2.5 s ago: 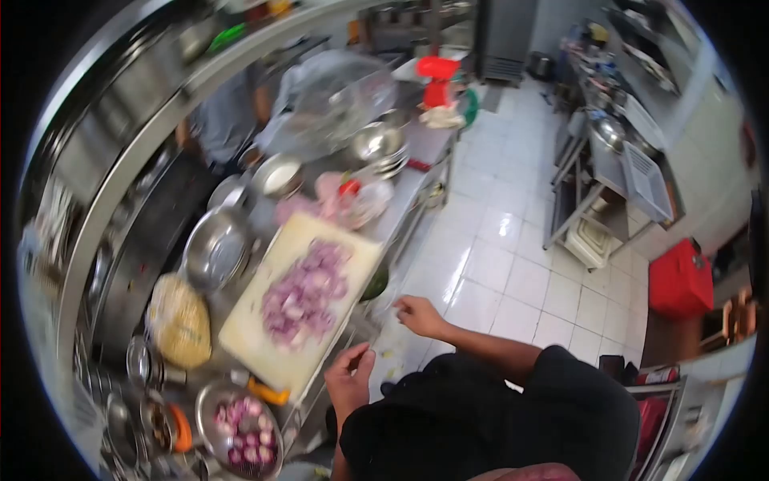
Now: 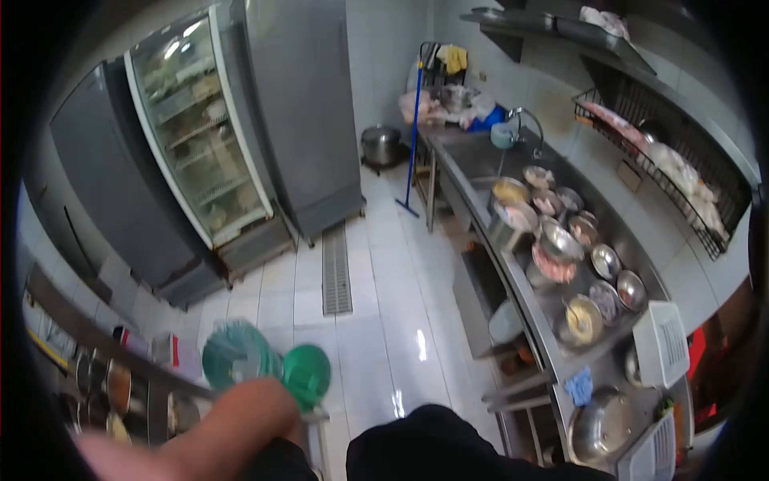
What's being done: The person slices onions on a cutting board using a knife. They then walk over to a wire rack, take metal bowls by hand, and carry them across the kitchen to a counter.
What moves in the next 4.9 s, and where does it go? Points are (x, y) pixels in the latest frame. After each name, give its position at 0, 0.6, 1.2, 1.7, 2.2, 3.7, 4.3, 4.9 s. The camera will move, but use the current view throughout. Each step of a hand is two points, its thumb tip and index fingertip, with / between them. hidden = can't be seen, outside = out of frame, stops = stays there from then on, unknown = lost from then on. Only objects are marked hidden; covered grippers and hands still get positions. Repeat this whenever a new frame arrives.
stack of nested steel pots: hidden hidden (433, 51) (433, 51) (433, 51) (433, 51) (432, 50) (421, 41)
right hand: (504, 443)/(507, 447) (430, 243)/(430, 249) (435, 220)/(434, 223) (402, 115)/(402, 116) (452, 112)/(453, 113) (422, 40)/(422, 33) (434, 50)/(438, 43) (425, 34)/(427, 28)

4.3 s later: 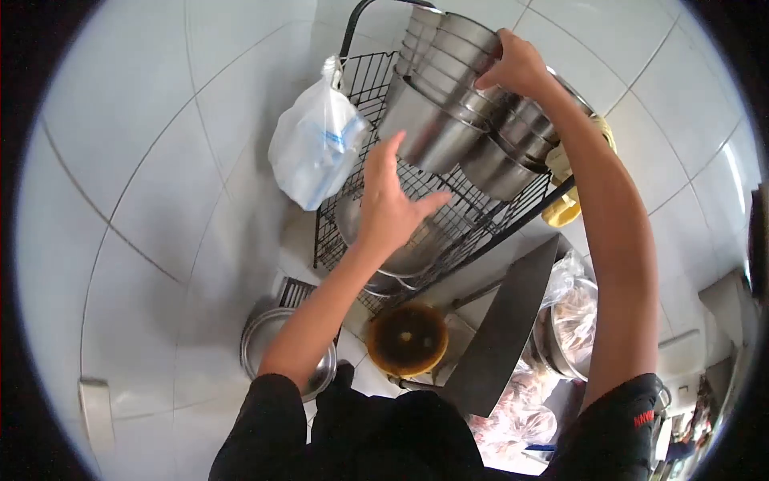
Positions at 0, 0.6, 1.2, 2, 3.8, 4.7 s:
stack of nested steel pots: (455, 69) (482, 39) (598, 39) (570, 83) stops
large steel pot: (427, 130) (443, 131) (441, 121) (436, 111) (431, 130) (431, 130)
left hand: (446, 192)/(401, 130) (445, 147)/(416, 87) (440, 142)/(433, 84) (428, 156)/(410, 129) unknown
right hand: (483, 81)/(500, 45) (551, 17)/outside (638, 31)/(652, 10) (449, 30)/(446, 2) unknown

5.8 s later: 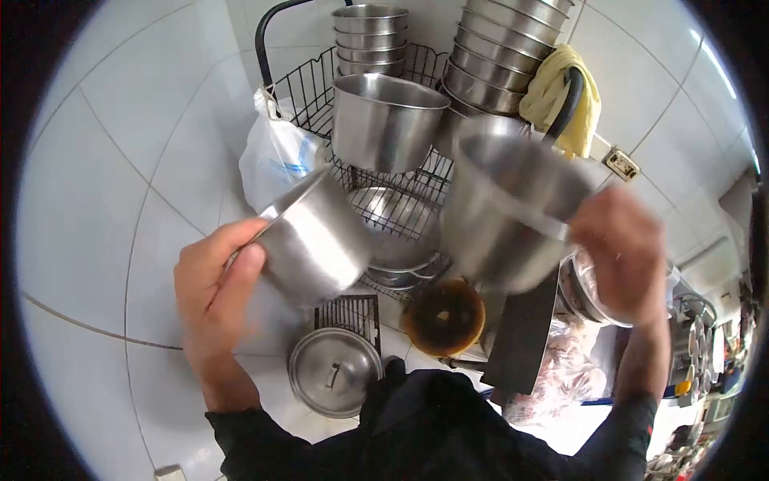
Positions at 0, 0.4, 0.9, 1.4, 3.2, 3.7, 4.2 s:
large steel pot: (384, 123) (384, 123) (384, 123) (384, 123) (391, 112) (341, 166) (379, 200)
small steel pot: (309, 238) (332, 299) (343, 308) (362, 302) (330, 174) (316, 278) (366, 261)
medium steel pot: (512, 210) (389, 65) (397, 103) (384, 103) (689, 387) (642, 432) (617, 446)
left hand: (262, 248)/(272, 226) (307, 307)/(308, 296) (315, 310)/(312, 298) (338, 294)/(339, 284) (391, 109)/(356, 88) (265, 219)/(297, 206) (395, 260)/(375, 239)
right hand: (577, 239)/(574, 231) (403, 79)/(404, 69) (374, 128)/(373, 118) (381, 122)/(379, 111) (679, 393)/(684, 387) (627, 448)/(627, 447) (595, 459)/(600, 454)

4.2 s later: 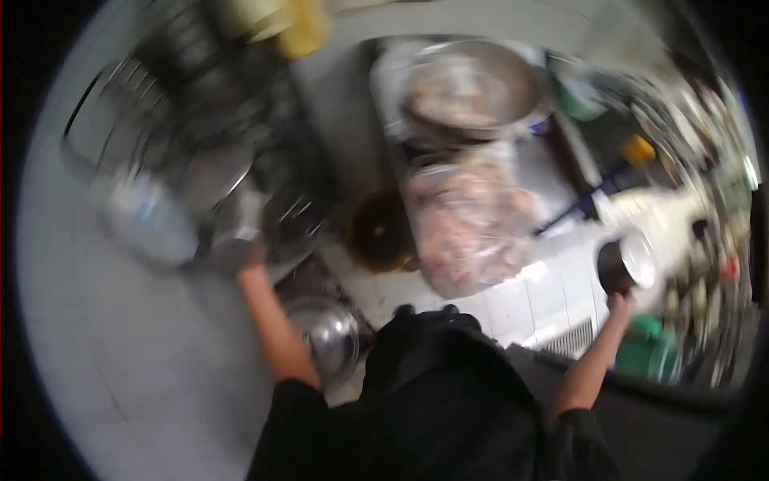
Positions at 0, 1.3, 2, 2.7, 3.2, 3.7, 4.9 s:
large steel pot: (216, 178) hidden hidden (711, 169) (719, 221) (720, 252) (713, 307)
small steel pot: (237, 231) hidden hidden (698, 189) (698, 219) (706, 249) (706, 282)
medium steel pot: (626, 263) (637, 270) (611, 329) (626, 343) (634, 351) (650, 338) (678, 307)
left hand: (255, 213)/(236, 209) (484, 223)/(466, 224) (612, 151)/(609, 163) (693, 156)/(697, 167) (701, 199)/(702, 209) (709, 238)/(713, 252) (710, 279)/(707, 287)
right hand: (610, 287)/(612, 279) (646, 286)/(644, 282) (624, 342)/(616, 340) (654, 291)/(650, 295) (643, 359)/(635, 361) (657, 348)/(650, 350) (681, 313)/(677, 314)

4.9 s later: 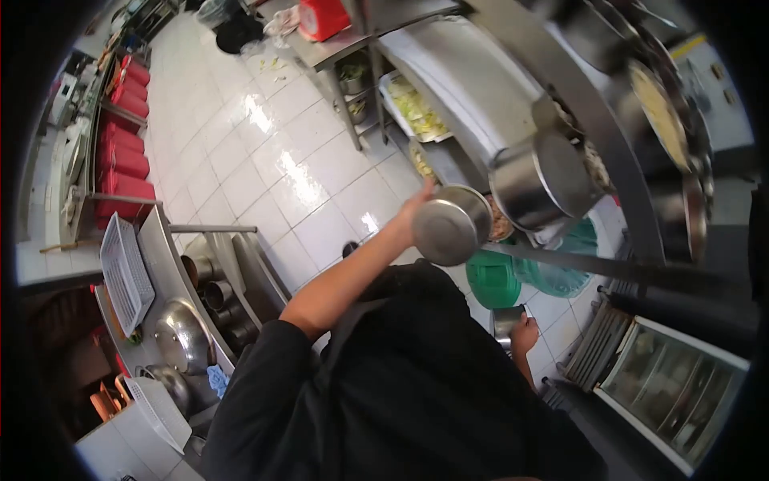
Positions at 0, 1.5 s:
small steel pot: (453, 224) (181, 100)
medium steel pot: (509, 327) (210, 37)
left hand: (429, 173)/(462, 193) (162, 106)/(174, 106)
right hand: (523, 312)/(522, 321) (205, 48)/(208, 45)

